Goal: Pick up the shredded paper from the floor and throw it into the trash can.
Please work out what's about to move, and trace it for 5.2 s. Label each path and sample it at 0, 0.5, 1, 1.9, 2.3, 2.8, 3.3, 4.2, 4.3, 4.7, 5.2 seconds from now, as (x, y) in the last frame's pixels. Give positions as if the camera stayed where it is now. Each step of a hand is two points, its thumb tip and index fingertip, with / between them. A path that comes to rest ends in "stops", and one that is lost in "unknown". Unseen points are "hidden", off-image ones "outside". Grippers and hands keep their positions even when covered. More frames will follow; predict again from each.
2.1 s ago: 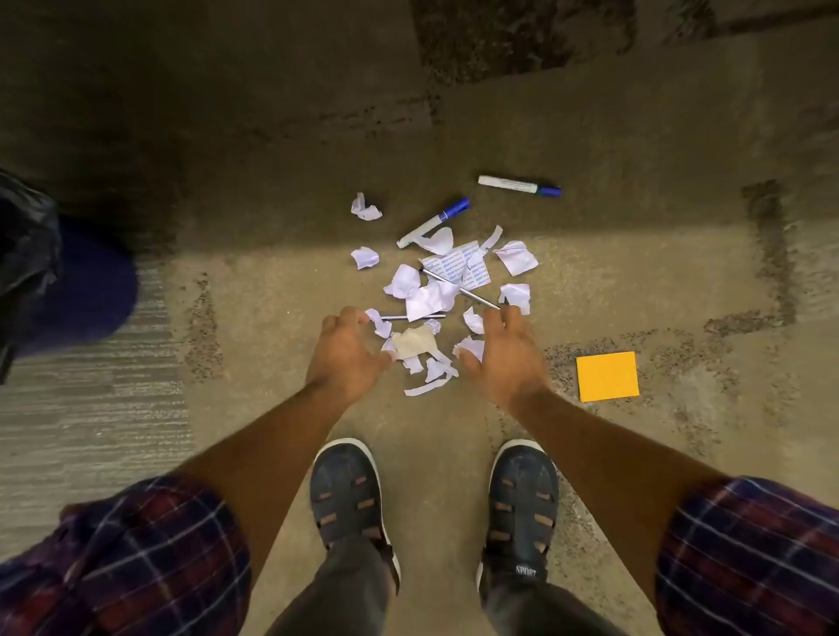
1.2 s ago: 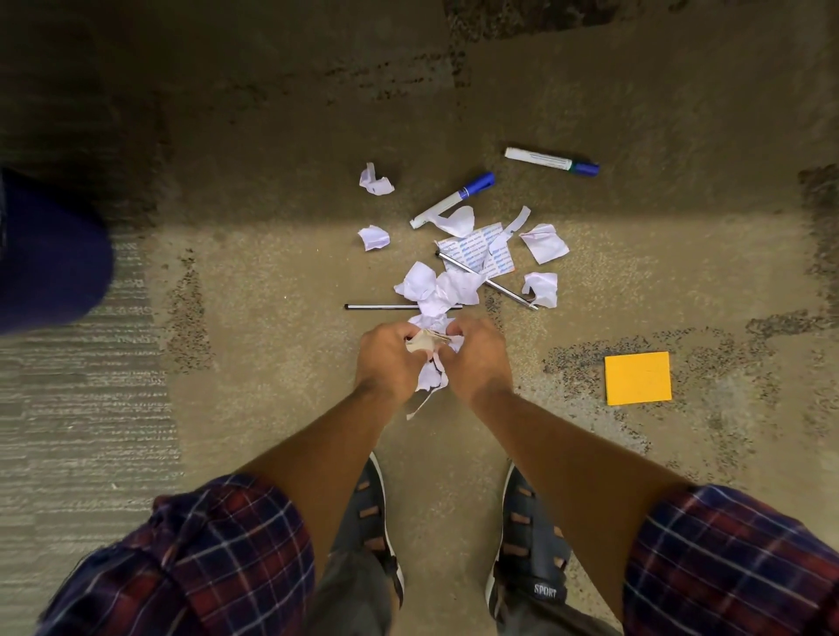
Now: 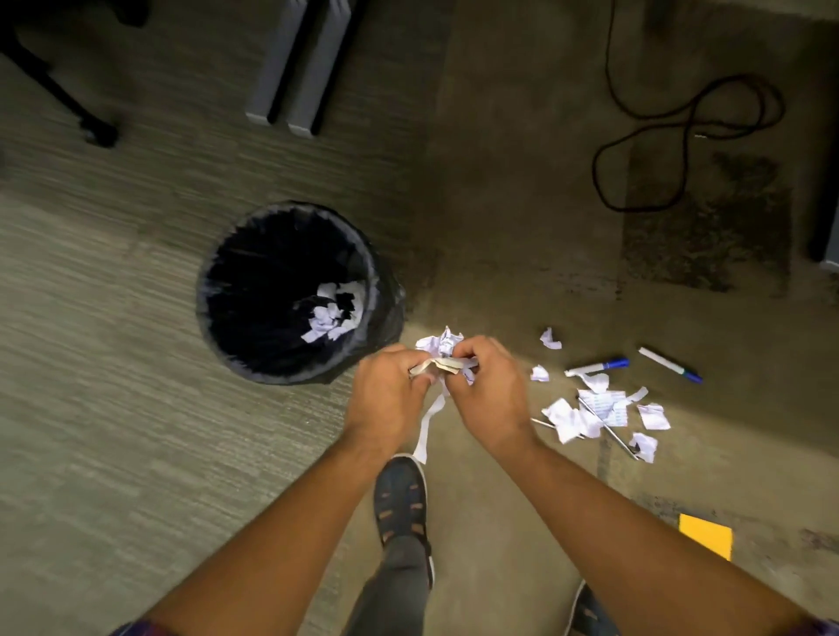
bunch of shredded paper: (440, 359) (320, 310) (332, 317) stops
twisted white paper scrap: (549, 340) (549, 340) (549, 340) (549, 340) (549, 340) (549, 340) (549, 340) (549, 340) (552, 342) (538, 358) hidden
curved white paper scrap: (595, 382) (595, 382) (595, 382) (595, 382) (595, 382) (595, 382) (595, 382) (639, 408) hidden hidden hidden
squarish white paper scrap: (653, 417) (653, 417) (653, 417) (653, 417) (653, 417) (653, 417) (653, 417) (653, 417) (653, 417) (646, 410) (670, 411)
left hand: (421, 372)/(430, 365) (279, 315)/(283, 303) (266, 310)/(255, 289) (326, 342)/(320, 345) (310, 303)/(285, 287) (461, 333)/(460, 309) (536, 390)/(537, 370) (552, 351)/(548, 330) (551, 354)/(548, 336) (547, 355)/(531, 368) (565, 424)/(553, 403)
right hand: (448, 369)/(446, 358) (312, 299)/(316, 285) (393, 298)/(404, 283) (551, 423)/(554, 409) (564, 426)/(567, 412) (579, 430)/(586, 413) (608, 409)/(626, 395) (644, 415)/(648, 408) (652, 415)/(663, 398) (632, 413)/(651, 399) (670, 418)/(668, 406)

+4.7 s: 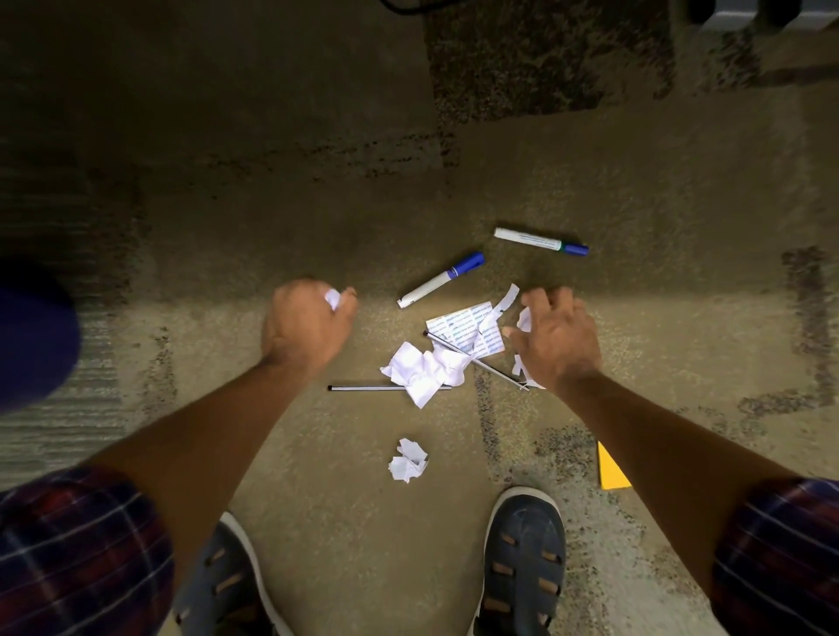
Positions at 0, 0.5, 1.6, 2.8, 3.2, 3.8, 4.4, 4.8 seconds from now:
crumpled paper ball: (408, 460) (408, 460) (408, 460) (408, 460) (408, 460) (409, 458) (377, 421) (380, 402)
squarish white paper scrap: (526, 320) (556, 311) (1, 398) hidden hidden hidden hidden hidden
creased white paper scrap: (406, 365) (410, 367) outside hidden hidden hidden hidden hidden
flat white paper scrap: (425, 386) (425, 386) (425, 386) (425, 386) (425, 386) (425, 386) (412, 393) (437, 370)
left hand: (346, 290)/(320, 322) (415, 383)/(393, 357) outside outside outside (404, 494)/(400, 432) (380, 439)/(386, 420) (381, 388)/(396, 375)
right hand: (508, 330)/(529, 302) (557, 321)/(551, 305) (23, 354)/(40, 328) outside (184, 408)/(199, 361) (440, 397)/(431, 363) (415, 388)/(420, 378) (432, 352)/(442, 360)

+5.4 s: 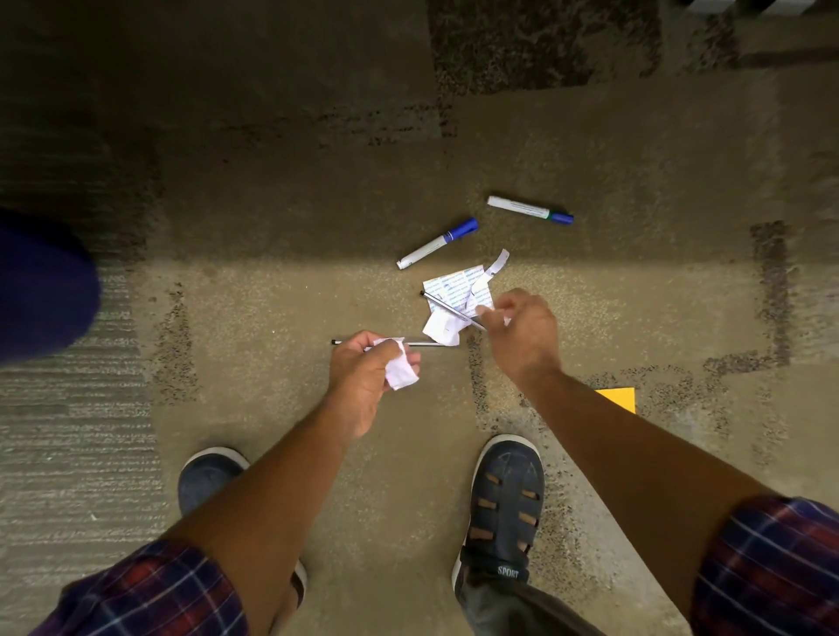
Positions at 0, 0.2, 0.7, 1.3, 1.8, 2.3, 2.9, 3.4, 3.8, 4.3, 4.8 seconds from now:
thin white paper strip: (496, 265) (496, 265) (496, 265) (499, 259) (475, 275) (429, 276) (484, 260) (443, 275) (453, 272) (464, 271) (324, 167)
flat white paper scrap: (399, 368) (377, 334) hidden hidden hidden hidden hidden hidden hidden hidden hidden
folded white paper scrap: (443, 328) (443, 328) (453, 331) (397, 325) (358, 331) (328, 340) (265, 379) (241, 376) (273, 333) (269, 354) (83, 353)
left hand: (401, 352)/(392, 349) (391, 345)/(390, 338) (456, 333)/(432, 322) (398, 325)/(392, 327) (369, 331)/(374, 329) (335, 342)/(342, 342) (277, 381)/(284, 381) (259, 375)/(264, 376) (289, 329)/(296, 331) (286, 346)/(291, 348) (110, 326)/(111, 327)
right hand: (482, 309)/(492, 312) (501, 319)/(535, 310) (530, 318)/(530, 309) (482, 296)/(482, 273) (478, 288)/(486, 298) (442, 294)/(443, 288) (468, 275)/(475, 282) (444, 294)/(445, 294) (443, 289)/(449, 284) (452, 280)/(454, 283) (264, 194)/(271, 200)

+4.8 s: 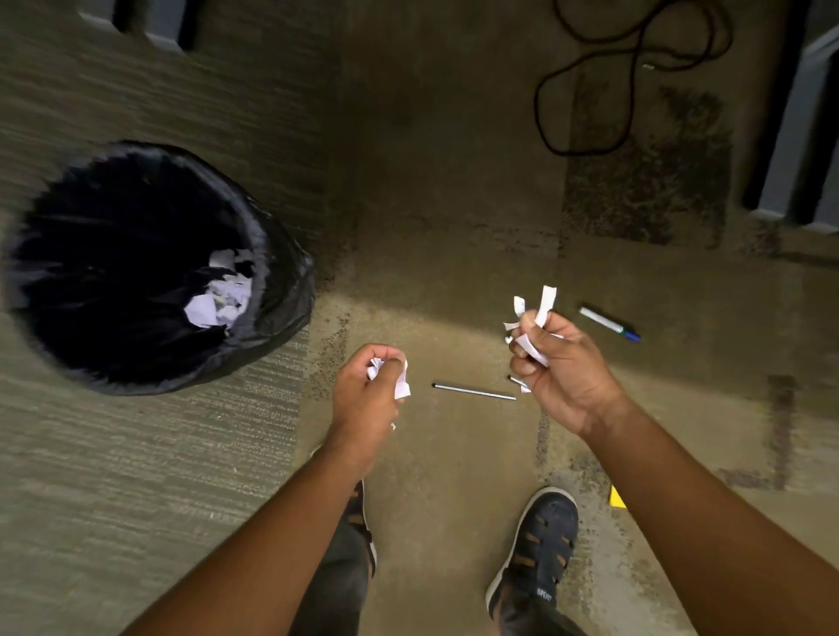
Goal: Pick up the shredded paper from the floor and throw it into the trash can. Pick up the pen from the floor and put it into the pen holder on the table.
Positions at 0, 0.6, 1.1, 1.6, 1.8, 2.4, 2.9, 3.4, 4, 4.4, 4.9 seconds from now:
thin white paper strip: (544, 308) (172, 234) (145, 247) hidden hidden hidden hidden hidden hidden hidden hidden
folded white paper scrap: (389, 376) (132, 307) (120, 305) hidden hidden hidden hidden hidden hidden hidden hidden
thin silver pen: (475, 391) (475, 391) (475, 391) (475, 391) (475, 391) (475, 391) (475, 391) (484, 403) (499, 375) (530, 372) (779, 279)
thin silver pen: (519, 382) (519, 382) (519, 382) (519, 382) (519, 382) (519, 382) (519, 382) (539, 392) (542, 385) (546, 391) (765, 279)
left hand: (397, 362)/(404, 364) (120, 299)/(129, 295) (85, 296)/(94, 296) (85, 286)/(92, 283) (84, 289)/(93, 285) (290, 294)/(295, 282) (486, 366)/(488, 361) (479, 404)/(478, 394) (486, 391)/(493, 386) (515, 381)/(527, 374) (611, 362)/(726, 368)
right hand: (519, 320)/(526, 327) (163, 260)/(155, 273) (170, 253)/(150, 262) (144, 259)/(142, 258) (155, 272)/(162, 275) (379, 333)/(379, 325) (566, 406)/(562, 401) (553, 404)/(559, 394) (557, 407)/(557, 400) (564, 392)/(561, 395) outside

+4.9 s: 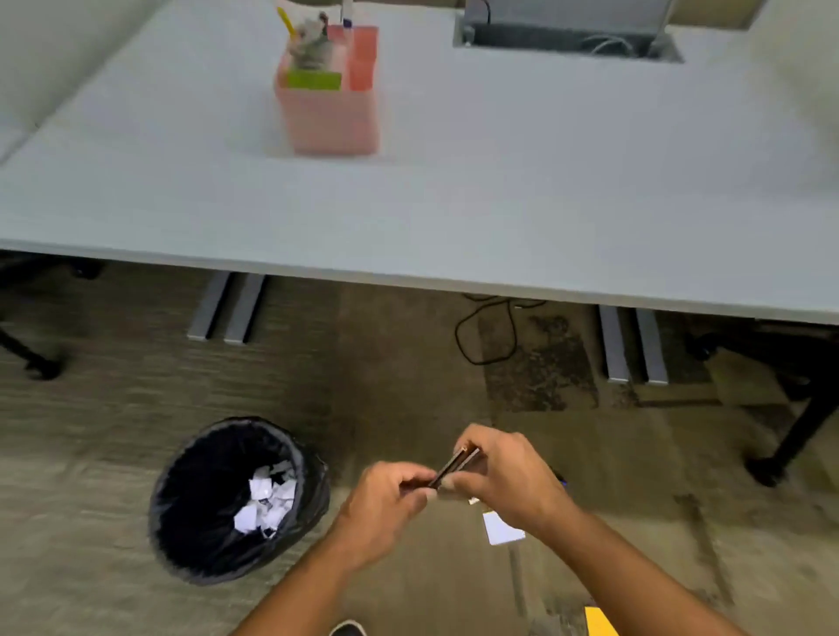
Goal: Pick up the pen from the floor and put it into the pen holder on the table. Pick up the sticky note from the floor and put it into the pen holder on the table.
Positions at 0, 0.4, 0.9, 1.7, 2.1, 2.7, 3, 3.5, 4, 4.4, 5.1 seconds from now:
thin silver pen: (446, 469) (316, 473) (239, 269) outside (363, 36) (355, 42) stops
thin silver pen: (460, 466) (335, 473) (262, 278) outside (370, 41) (368, 48) stops
left hand: (427, 496)/(444, 493) (323, 496)/(345, 473) (255, 314)/(276, 289) outside (304, 57)/(282, 33) (299, 75)/(276, 53) (302, 79)/(267, 45) (331, 227)/(298, 159) (482, 474)/(457, 388) (572, 559)/(545, 491) (522, 546)/(512, 519)
right hand: (447, 482)/(458, 464) (325, 443)/(332, 439) (233, 248)/(242, 250) outside (365, 27)/(367, 31) (376, 57)/(393, 53) (401, 73)/(430, 59) (414, 215)/(474, 161) (677, 563)/(738, 514) outside (613, 630)/(641, 635)

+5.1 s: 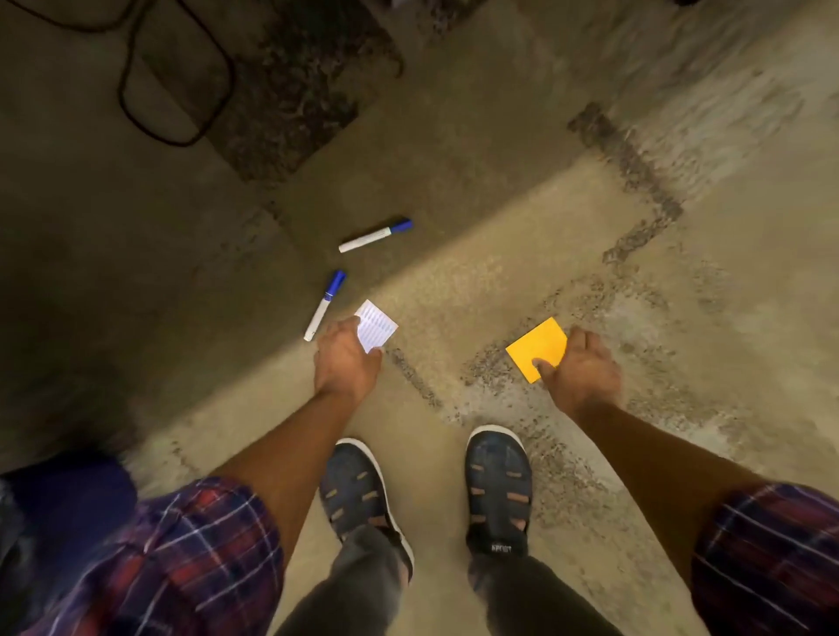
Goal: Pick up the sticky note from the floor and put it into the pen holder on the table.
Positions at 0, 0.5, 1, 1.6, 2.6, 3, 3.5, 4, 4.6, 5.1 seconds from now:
yellow sticky note pad: (537, 349) (536, 351) (514, 370) (459, 384) hidden hidden hidden hidden hidden hidden
white printed sticky note pad: (374, 325) (376, 323) (389, 360) (336, 378) hidden hidden hidden hidden hidden hidden
left hand: (379, 354)/(356, 329) (380, 343)/(351, 316) (367, 355)/(379, 357) (258, 388)/(294, 374) unknown
right hand: (539, 361)/(577, 340) (528, 360)/(576, 343) (526, 371)/(540, 376) (531, 353)/(508, 356) unknown

